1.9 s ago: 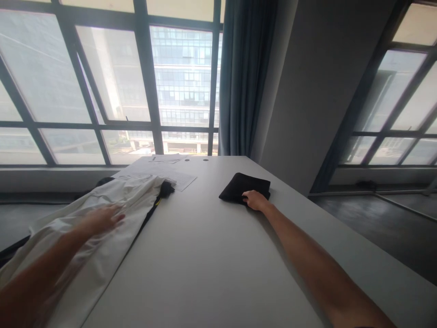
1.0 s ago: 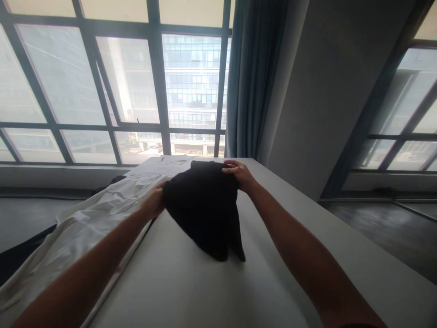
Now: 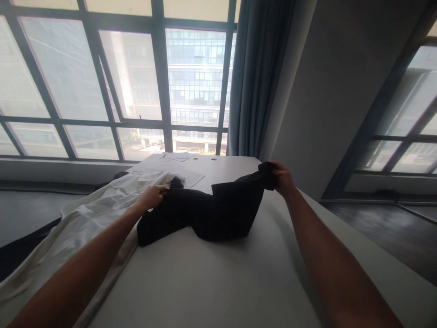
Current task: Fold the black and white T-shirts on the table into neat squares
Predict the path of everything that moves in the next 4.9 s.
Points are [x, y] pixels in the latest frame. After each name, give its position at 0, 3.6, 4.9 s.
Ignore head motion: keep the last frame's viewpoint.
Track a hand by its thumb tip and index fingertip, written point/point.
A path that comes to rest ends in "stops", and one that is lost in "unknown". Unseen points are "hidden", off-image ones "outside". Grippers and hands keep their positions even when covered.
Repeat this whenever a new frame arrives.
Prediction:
black T-shirt with pink lettering: [205, 211] [121, 135] [220, 201]
right hand: [260, 172]/[257, 170] [234, 128]/[236, 129] unknown

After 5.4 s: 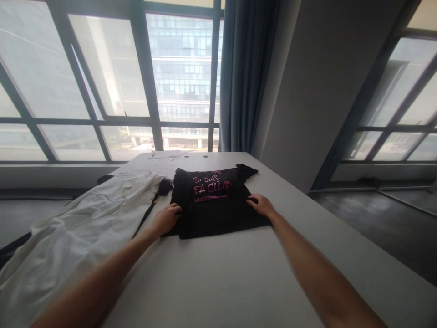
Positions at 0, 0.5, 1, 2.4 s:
black T-shirt with pink lettering: [213, 202] [217, 210] [222, 239] [218, 226]
left hand: [181, 216]/[184, 215] [156, 213]/[162, 213] [169, 227]/[166, 231] unknown
right hand: [248, 201]/[248, 199] [264, 204]/[265, 202] [285, 219]/[291, 217] [254, 188]/[257, 187]

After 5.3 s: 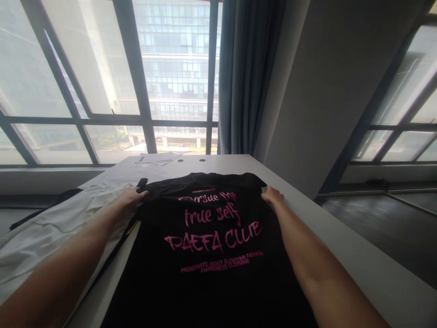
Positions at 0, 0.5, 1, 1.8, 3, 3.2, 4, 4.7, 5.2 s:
black T-shirt with pink lettering: [212, 251] [211, 250] [211, 249] [211, 253] [212, 255] [212, 255] [218, 252] [219, 253] [220, 246]
left hand: [148, 192]/[141, 191] [137, 192]/[133, 191] [129, 192]/[124, 191] [130, 188]/[125, 186] [133, 181]/[124, 183] [131, 181]/[125, 181] [194, 188]/[195, 186] [189, 200]/[181, 190] [189, 203]/[185, 195]
right hand: [260, 193]/[265, 188] [245, 184]/[246, 181] [261, 177]/[264, 171] [226, 203]/[226, 201] [227, 203]/[227, 200] [227, 203]/[227, 200] [227, 203]/[227, 200] [228, 200]/[229, 198] [267, 188]/[277, 190]

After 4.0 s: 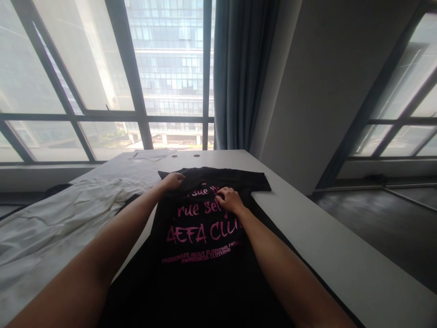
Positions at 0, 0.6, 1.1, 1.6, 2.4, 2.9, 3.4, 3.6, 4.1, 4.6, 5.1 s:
black T-shirt with pink lettering: [206, 244] [206, 245] [209, 239] [202, 240] [196, 242] [196, 237] [198, 234] [200, 236] [195, 252] [190, 260] [188, 259]
left hand: [183, 182]/[186, 181] [178, 194]/[171, 185] [178, 197]/[175, 189] [177, 197]/[176, 190] [172, 193]/[169, 187] [175, 198]/[174, 193] [169, 219]/[166, 214] [160, 238]/[149, 237] [128, 280]/[133, 264] [164, 299]/[175, 286] outside/[172, 313]
right hand: [216, 197]/[216, 194] [217, 194]/[218, 191] [258, 182]/[268, 184] [211, 165]/[213, 159] [176, 197]/[181, 187] [187, 187]/[194, 176] [226, 212]/[236, 206] [238, 227]/[246, 225] [249, 255]/[247, 240] [214, 261]/[213, 244] [199, 288]/[207, 275]

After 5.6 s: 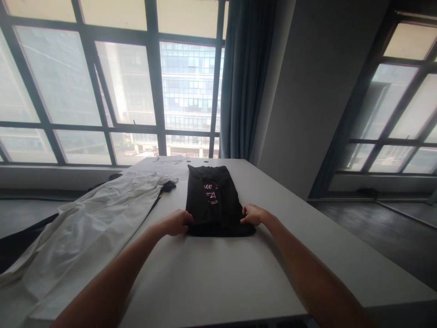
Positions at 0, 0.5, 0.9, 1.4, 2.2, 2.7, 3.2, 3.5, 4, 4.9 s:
left hand: [185, 228]/[193, 227] [178, 242]/[191, 228] [184, 226]/[194, 224] [185, 221]/[194, 218] [193, 225]/[188, 225] [188, 198]/[188, 200] [188, 195]/[185, 190] [193, 203]/[192, 195] [206, 221]/[201, 208] [199, 215]/[191, 205]
right hand: [241, 222]/[244, 216] [256, 226]/[251, 223] [254, 228]/[243, 219] [242, 211]/[238, 208] [250, 209]/[246, 210] [241, 191]/[238, 194] [237, 196]/[237, 195] [237, 200]/[238, 192] [223, 209]/[224, 201] [236, 199]/[234, 190]

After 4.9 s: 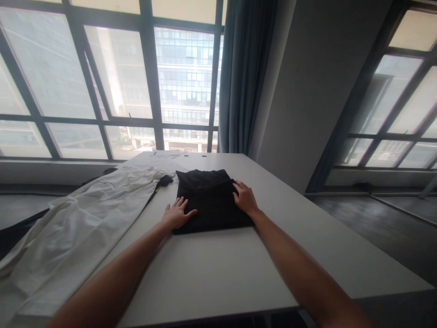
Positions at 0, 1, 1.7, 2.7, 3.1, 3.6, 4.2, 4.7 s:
black T-shirt with pink lettering: [209, 200] [211, 200] [208, 194] [207, 199] [207, 201] [209, 207] [206, 214] [207, 214]
left hand: [196, 210]/[188, 200] [182, 231]/[190, 214] [188, 221]/[189, 210] [184, 176]/[182, 177] [177, 180]/[178, 183] [182, 191]/[178, 191] [200, 193]/[195, 194] [210, 185]/[211, 184]
right hand: [234, 193]/[232, 184] [245, 209]/[236, 201] [240, 192]/[237, 193] [230, 172]/[232, 180] [227, 180]/[228, 180] [243, 191]/[237, 187] [238, 194]/[230, 188] [238, 195]/[230, 190]

